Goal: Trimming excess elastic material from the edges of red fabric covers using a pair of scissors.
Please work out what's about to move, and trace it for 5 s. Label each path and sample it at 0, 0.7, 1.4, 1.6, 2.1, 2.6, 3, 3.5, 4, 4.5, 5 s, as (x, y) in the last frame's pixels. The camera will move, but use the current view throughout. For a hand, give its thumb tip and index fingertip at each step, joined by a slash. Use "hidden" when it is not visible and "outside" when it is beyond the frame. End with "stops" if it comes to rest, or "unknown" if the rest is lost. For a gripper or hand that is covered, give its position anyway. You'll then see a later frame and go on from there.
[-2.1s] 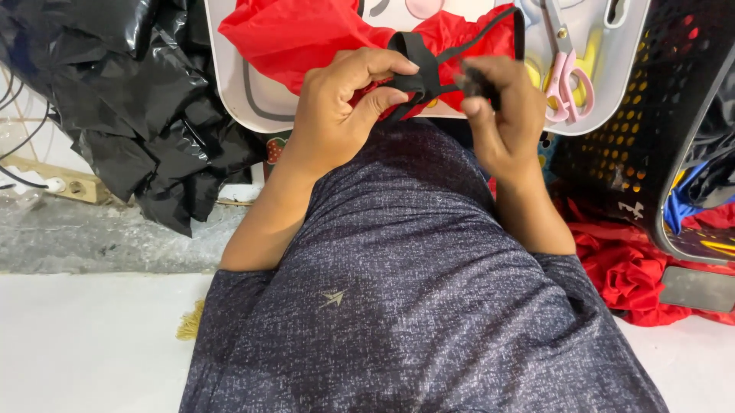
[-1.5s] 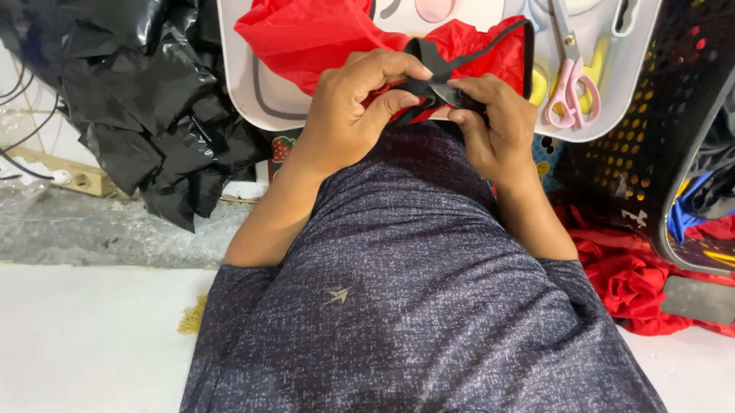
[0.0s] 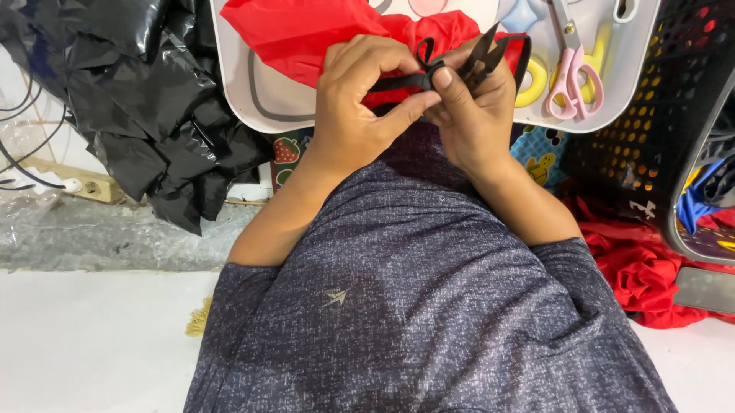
black thread snips: (480, 61) (439, 82) (451, 87) (448, 94) (473, 67) (458, 79) (438, 87) (438, 87) (434, 94) (426, 86) (452, 79)
left hand: (437, 100)/(416, 78) (416, 79)/(405, 59) (418, 88)/(409, 52) (412, 85)/(415, 56) (411, 101)/(410, 90) (399, 84)/(400, 73) (399, 82)/(399, 64) (406, 81)/(401, 68) (397, 76)/(393, 65) stops
right hand: (442, 78)/(446, 69) (429, 94)/(444, 60) (406, 102)/(443, 66) (422, 87)/(429, 72) (440, 76)/(442, 78) (446, 91)/(456, 56) (430, 104)/(441, 71) (431, 101)/(438, 73) (424, 105)/(438, 75) (416, 99)/(431, 72) (440, 92)/(453, 65)

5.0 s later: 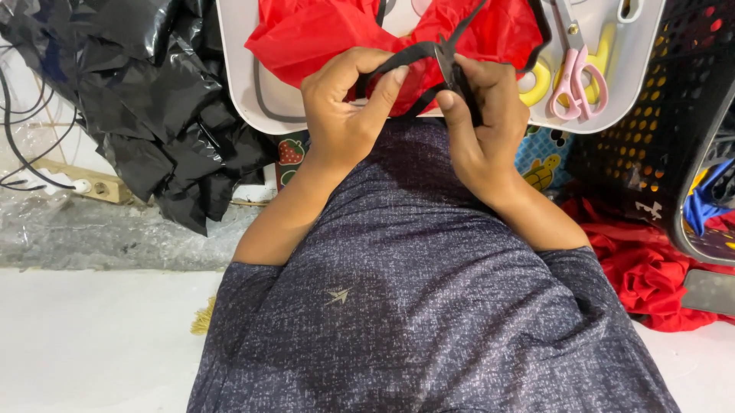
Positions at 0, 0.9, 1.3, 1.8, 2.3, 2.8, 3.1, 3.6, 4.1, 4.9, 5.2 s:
black thread snips: (455, 78) (454, 79) (440, 84) (466, 62) (479, 72) (484, 68) (479, 65) (448, 70) (443, 88) (441, 94) (444, 97)
left hand: (402, 75)/(398, 70) (404, 75)/(402, 59) (406, 79)/(405, 66) (399, 76)/(405, 61) (388, 70)/(400, 76) (399, 86)/(401, 78) (398, 86)/(402, 74) (393, 79)/(394, 74) (401, 82)/(401, 75) (405, 84)/(401, 76) (408, 87)/(401, 80)
right hand: (442, 92)/(455, 64) (437, 93)/(453, 60) (436, 100)/(442, 66) (461, 82)/(467, 52) (443, 84)/(451, 77) (445, 80)/(456, 76) (446, 76)/(453, 72) (452, 85)/(448, 54) (435, 98)/(450, 74) (434, 100)/(446, 79) (437, 103)/(456, 81)

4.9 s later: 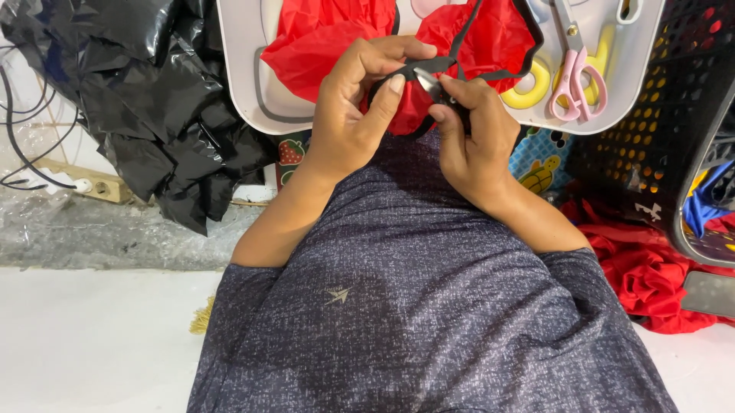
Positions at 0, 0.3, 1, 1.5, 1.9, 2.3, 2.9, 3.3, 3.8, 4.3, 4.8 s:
left hand: (405, 85)/(402, 77) (409, 88)/(402, 81) (408, 85)/(403, 77) (408, 86)/(402, 79) (409, 87)/(402, 81) (413, 90)/(405, 86) (419, 94)/(412, 87) (419, 96)/(413, 87) (419, 95)/(412, 87) (415, 86)/(408, 79) (415, 88)/(410, 78)
right hand: (435, 100)/(446, 80) (437, 104)/(456, 82) (432, 108)/(449, 86) (431, 111)/(450, 88) (432, 108)/(451, 87) (431, 105)/(451, 81) (436, 106)/(454, 81) (435, 99)/(454, 80) (434, 104)/(450, 80) (445, 94)/(467, 70) (437, 100)/(450, 80)

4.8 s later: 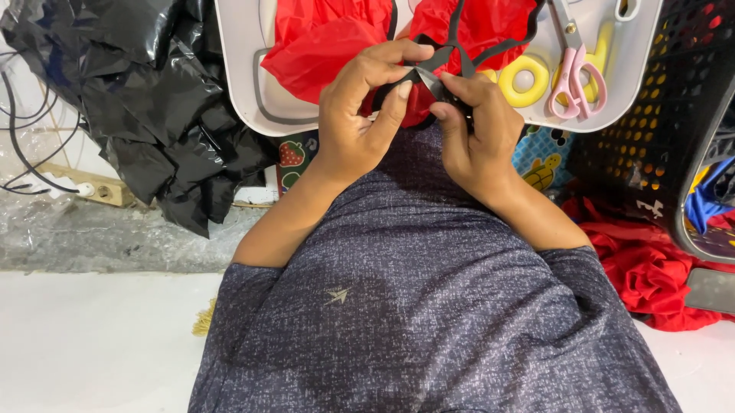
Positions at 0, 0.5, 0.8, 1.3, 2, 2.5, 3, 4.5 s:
right hand: (436, 99)/(448, 79) (429, 104)/(446, 77) (428, 103)/(447, 78) (430, 105)/(447, 79) (437, 105)/(448, 77) (428, 99)/(444, 72) (430, 105)/(448, 79) (443, 102)/(465, 75)

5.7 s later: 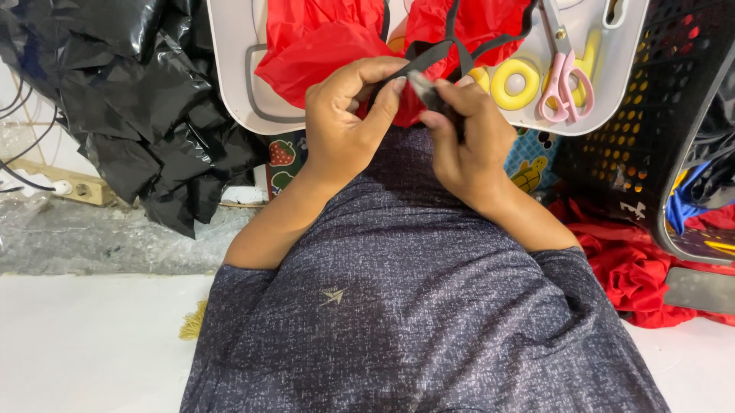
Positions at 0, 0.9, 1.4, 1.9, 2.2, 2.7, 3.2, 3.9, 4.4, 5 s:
red fabric cover with black elastic: (362, 44) (360, 41) (358, 41) (360, 41) (362, 44) (361, 44) (356, 43) (341, 35) (339, 33) (352, 36)
black thread snips: (435, 101) (436, 93) (451, 90) (466, 79) (474, 72) (454, 79) (455, 86) (436, 88) (458, 81) (439, 89)
left hand: (403, 88)/(407, 70) (402, 89)/(409, 71) (408, 93)/(406, 79) (409, 100)/(403, 85) (400, 90)/(407, 79) (398, 90)/(406, 79) (395, 87)/(403, 75) (380, 81)/(378, 77) (384, 80)/(389, 72) (389, 84)/(394, 72)
right hand: (427, 106)/(446, 87) (430, 104)/(446, 78) (445, 101)/(462, 77) (458, 92)/(474, 67) (474, 87)/(482, 62) (443, 92)/(459, 66) (450, 95)/(469, 70) (433, 98)/(443, 74) (451, 93)/(463, 66) (435, 98)/(446, 75)

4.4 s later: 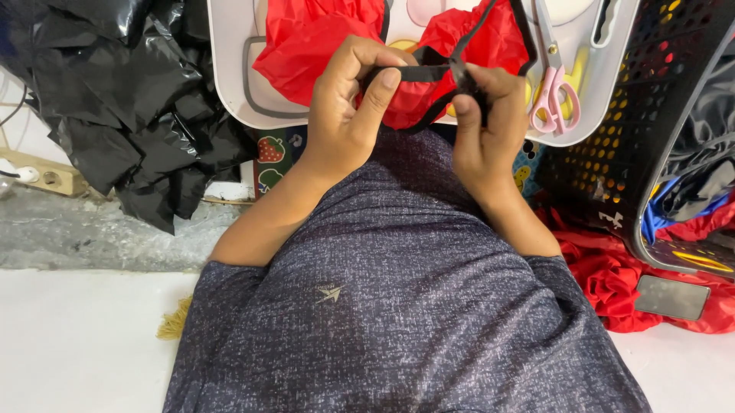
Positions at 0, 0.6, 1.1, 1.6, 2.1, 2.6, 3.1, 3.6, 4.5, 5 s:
red fabric cover with black elastic: (356, 26) (368, 31) (362, 31) (408, 25) (418, 9) (384, 16) (388, 26) (397, 42) (385, 35) (383, 38)
black thread snips: (466, 84) (447, 90) (476, 111) (462, 116) (440, 131) (471, 85) (452, 100) (460, 41) (442, 82) (427, 91)
left hand: (399, 77)/(403, 69) (402, 81)/(407, 70) (431, 100)/(438, 88) (421, 120)/(415, 128) (423, 79)/(416, 55) (378, 59)/(361, 33) (391, 69)/(373, 48) (403, 91)/(404, 56) (377, 65)/(379, 48) (375, 66)/(380, 49)
right hand: (459, 95)/(472, 70) (442, 99)/(456, 76) (447, 119)/(474, 77) (463, 65)/(476, 77) (441, 80)/(450, 86) (456, 94)/(479, 63) (442, 118)/(463, 83) (446, 63)/(471, 25) (432, 100)/(449, 67) (427, 99)/(434, 72)

